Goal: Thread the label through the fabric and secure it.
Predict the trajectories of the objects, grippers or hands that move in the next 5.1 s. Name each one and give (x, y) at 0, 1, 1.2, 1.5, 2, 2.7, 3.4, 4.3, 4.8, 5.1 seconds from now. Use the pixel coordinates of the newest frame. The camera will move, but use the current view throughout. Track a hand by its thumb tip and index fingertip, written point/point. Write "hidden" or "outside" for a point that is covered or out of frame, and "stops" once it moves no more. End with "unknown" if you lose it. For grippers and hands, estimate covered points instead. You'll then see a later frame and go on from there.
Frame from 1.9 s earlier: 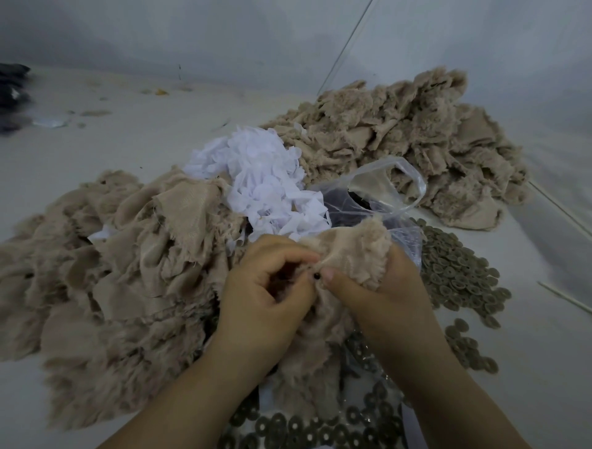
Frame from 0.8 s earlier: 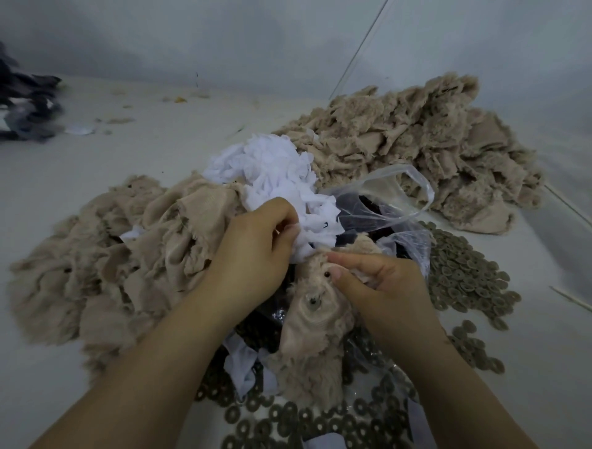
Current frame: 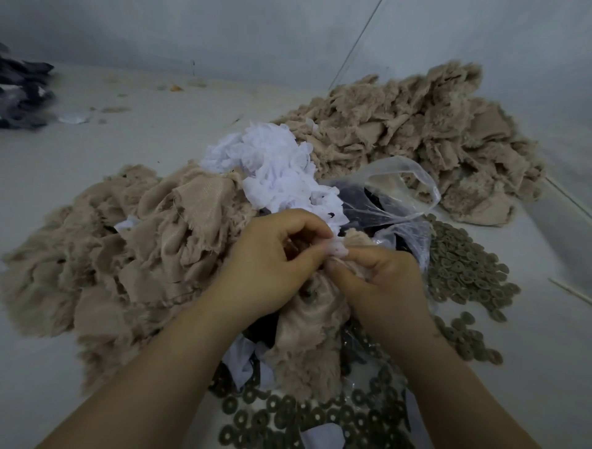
tan plush fabric piece: (314, 319) (330, 305) (332, 306) (351, 292) (354, 319) (346, 359) (336, 336) (332, 344) (331, 329) (333, 330)
white fabric label strip: (337, 247) (341, 245) (343, 247) (356, 230) (361, 257) (353, 264) (346, 271) (360, 293) (387, 269) (397, 278)
left hand: (331, 244)/(334, 237) (310, 246)/(340, 217) (321, 240)/(333, 235) (292, 214)/(301, 217) (335, 267)/(358, 251) (363, 277)/(354, 290) (352, 246)/(354, 247) (344, 260)/(352, 274) (358, 264)/(364, 260) (372, 291)/(374, 285)
right hand: (327, 259)/(320, 246) (346, 256)/(341, 243) (347, 256)/(344, 245) (379, 243)/(374, 230) (370, 267)/(359, 255) (356, 260)/(352, 253) (345, 259)/(339, 259) (349, 258)/(354, 258) (353, 270)/(350, 258) unknown

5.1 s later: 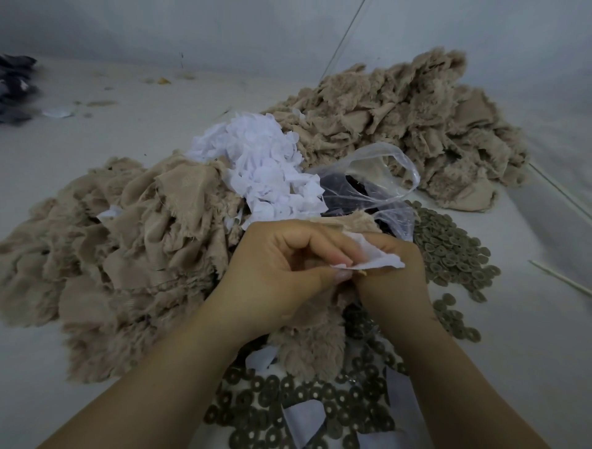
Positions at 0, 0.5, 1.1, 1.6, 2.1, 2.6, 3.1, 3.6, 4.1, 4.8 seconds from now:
tan plush fabric piece: (315, 312) (319, 313) (320, 302) (319, 298) (323, 296) (326, 297) (327, 294) (328, 299) (326, 319) (336, 293)
white fabric label strip: (372, 256) (339, 294) (334, 293) (331, 296) (338, 294) (343, 288) (345, 288) (345, 281) (343, 287) (327, 275)
left hand: (348, 270)/(350, 264) (329, 252)/(327, 266) (325, 241)/(317, 258) (325, 247)/(316, 258) (318, 245)/(313, 255) (318, 258)/(328, 251) (314, 262)/(332, 242) (319, 269)/(324, 253) (314, 263)/(325, 257) (298, 257)/(309, 244)

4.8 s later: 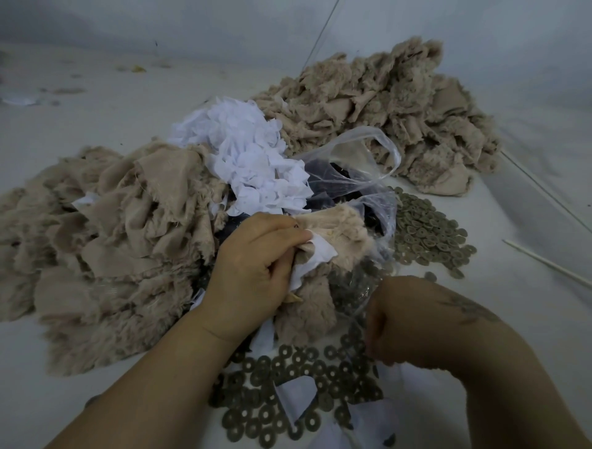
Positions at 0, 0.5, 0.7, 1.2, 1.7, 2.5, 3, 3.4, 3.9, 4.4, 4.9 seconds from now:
tan plush fabric piece: (324, 273) (324, 274) (324, 274) (317, 287) (313, 291) (311, 296) (307, 295) (303, 297) (302, 298) (305, 295) (307, 292)
white fabric label strip: (314, 256) (319, 260) (320, 261) (328, 274) (321, 279) (312, 276) (310, 275) (297, 267) (298, 266) (300, 266) (303, 260)
olive plastic washer: hidden hidden hidden (320, 216) (311, 229) (304, 230) (303, 227) (296, 220) (297, 223) (298, 223) hidden
left hand: (285, 239)/(296, 226) (292, 239)/(302, 230) (296, 235)/(304, 230) (302, 243)/(311, 236) (301, 240)/(307, 240) (307, 239)/(303, 237) (299, 240)/(298, 231) (291, 230)/(297, 209) (292, 231)/(296, 217) (292, 233)/(298, 221) (293, 226)/(299, 223)
right hand: (378, 348)/(381, 348) (372, 316)/(359, 311) (382, 303)/(368, 304) (318, 220)/(311, 206) (314, 227)/(306, 222) (309, 222)/(303, 217) (310, 225)/(302, 219) (304, 229)/(300, 210) (294, 246)/(302, 221) (295, 243)/(305, 223) (305, 226)/(311, 223)

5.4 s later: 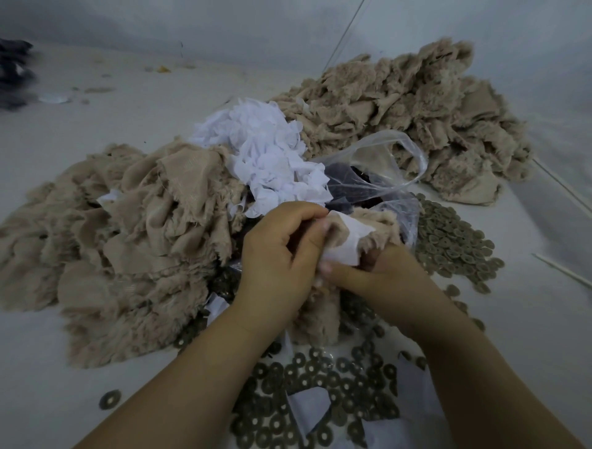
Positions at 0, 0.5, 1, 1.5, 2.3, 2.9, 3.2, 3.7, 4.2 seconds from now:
tan plush fabric piece: (333, 278) (340, 260) (346, 265) (347, 269) (341, 258) (344, 254) (346, 255) (337, 268) (340, 275)
white fabric label strip: (348, 241) (364, 222) (360, 226) (355, 230) (337, 220) (343, 225) (354, 210) (341, 220) (341, 223)
left hand: (319, 216)/(329, 210) (337, 255)/(318, 246) (330, 254)/(326, 259) (345, 252)/(330, 260) (319, 236)/(329, 246) (330, 245)/(336, 243) (342, 237)/(339, 239) (340, 250)/(321, 254) (339, 254)/(323, 250)
right hand: (320, 264)/(316, 245) (351, 228)/(333, 222) (356, 219)/(342, 239) (355, 220)/(337, 225) (329, 252)/(324, 229) (364, 218)/(336, 213) (349, 218)/(320, 214) (342, 223)/(311, 227) (343, 239)/(311, 242)

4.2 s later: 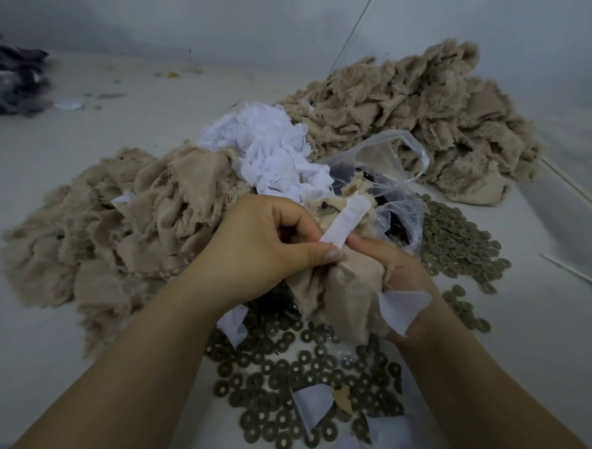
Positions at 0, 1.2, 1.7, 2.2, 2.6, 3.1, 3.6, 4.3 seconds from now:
tan plush fabric piece: (344, 273) (339, 267) (344, 271) (338, 274) (337, 274) (333, 256) (335, 276) (336, 271)
white fabric label strip: (345, 222) (350, 219) (354, 215) (352, 216) (352, 218) (346, 221) (332, 233) (333, 230)
left hand: (343, 252)/(327, 249) (313, 224)/(319, 246) (346, 232)/(323, 252) (317, 229)/(325, 252) (315, 221)/(312, 252) (351, 235)/(347, 258) (319, 244)/(316, 262) (314, 242)/(307, 245)
right hand: (347, 238)/(316, 241) (338, 227)/(304, 227) (337, 226)/(304, 234) (338, 228)/(309, 230) (336, 228)/(305, 234) (340, 225)/(313, 243) (328, 253)/(306, 248) (330, 247)/(311, 245)

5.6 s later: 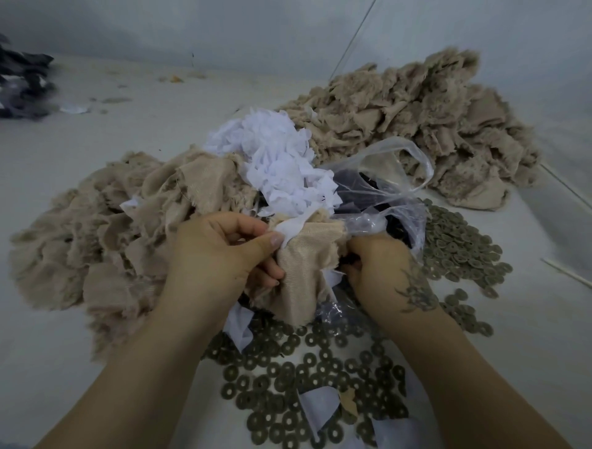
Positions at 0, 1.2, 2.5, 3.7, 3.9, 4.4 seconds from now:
tan plush fabric piece: (305, 267) (353, 279) (342, 277) stops
white fabric label strip: (291, 227) (340, 238) (345, 235) stops
left hand: (278, 235)/(275, 235) (327, 254)/(323, 252) (320, 252)/(327, 257) (321, 246)/(323, 256) (321, 244)/(317, 253) (323, 241)/(323, 256)
right hand: (340, 256)/(338, 251) (346, 261)/(354, 276) (340, 247)/(335, 249) (336, 246)/(337, 238) (336, 244)/(338, 236) (335, 245)/(339, 232)

